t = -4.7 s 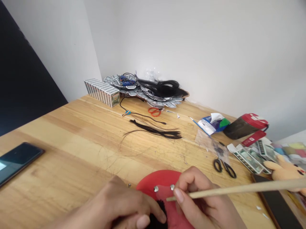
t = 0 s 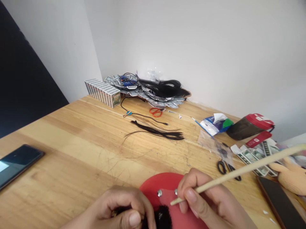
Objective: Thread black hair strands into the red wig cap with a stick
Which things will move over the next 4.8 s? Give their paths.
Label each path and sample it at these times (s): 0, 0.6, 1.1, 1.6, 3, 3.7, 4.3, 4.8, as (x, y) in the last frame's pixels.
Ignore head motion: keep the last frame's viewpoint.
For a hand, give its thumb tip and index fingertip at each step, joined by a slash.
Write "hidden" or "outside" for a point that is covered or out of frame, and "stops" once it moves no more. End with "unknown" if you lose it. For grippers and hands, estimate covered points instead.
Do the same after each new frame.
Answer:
wooden stick with hook tip: hidden hidden (240, 175) (239, 174) (223, 170) (222, 168) (232, 175) (244, 185)
thin bunch of black hair strands: hidden hidden hidden hidden hidden (138, 188) (129, 183) (126, 191)

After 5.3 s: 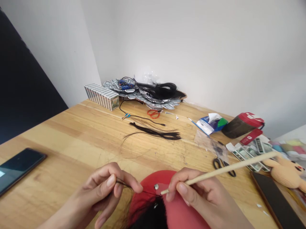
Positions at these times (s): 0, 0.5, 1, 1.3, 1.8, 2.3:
wooden stick with hook tip: (220, 171) (216, 170) (204, 164) (201, 164) (197, 162) (198, 160)
thin bunch of black hair strands: (123, 183) (124, 180) (135, 187) (136, 190) (135, 189) (137, 194)
left hand: (118, 174)/(117, 193) (119, 170)/(118, 189) (130, 175)/(132, 190) (133, 175)/(134, 191) (135, 181)/(134, 197) (136, 188)/(135, 204)
right hand: (174, 180)/(168, 198) (174, 182)/(170, 201) (174, 177)/(174, 200) (170, 175)/(176, 199) (170, 174)/(175, 194) (171, 170)/(177, 194)

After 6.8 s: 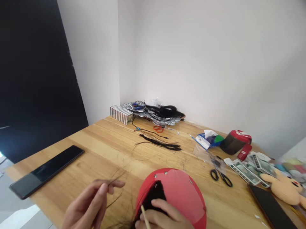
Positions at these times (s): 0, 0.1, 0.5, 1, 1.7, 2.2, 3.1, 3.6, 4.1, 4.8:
wooden stick with hook tip: hidden (160, 187) (201, 148) (194, 139) (188, 134) (172, 146) (187, 142) (202, 135) (189, 139) (189, 133)
thin bunch of black hair strands: (112, 182) (127, 165) (169, 127) (170, 124) (160, 124) (169, 130) (165, 128) (135, 97) (167, 119) (170, 124)
left hand: (113, 176)/(121, 177) (125, 164)/(132, 169) (176, 125)/(172, 135) (170, 114)/(165, 118) (161, 121)/(159, 128) (168, 125)/(166, 132) (164, 120)/(159, 127) (132, 100)/(136, 100) (164, 112)/(160, 121) (172, 124)/(166, 133)

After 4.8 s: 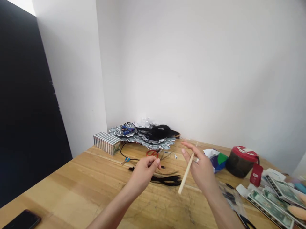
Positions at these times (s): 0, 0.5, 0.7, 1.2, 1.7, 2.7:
wooden stick with hook tip: (188, 168) (181, 192) (189, 185) (198, 187) (170, 199) (191, 193)
thin bunch of black hair strands: (162, 158) (165, 167) (165, 165) (150, 158) (148, 169) (131, 137)
left hand: (165, 158)/(159, 170) (164, 164)/(161, 172) (166, 164)/(161, 173) (154, 148)/(151, 154) (143, 142)/(142, 148) (130, 134)/(129, 140)
right hand: (179, 149)/(176, 145) (168, 166)/(169, 174) (170, 162)/(172, 168) (177, 151)/(174, 156) (150, 177)/(152, 186) (172, 163)/(172, 170)

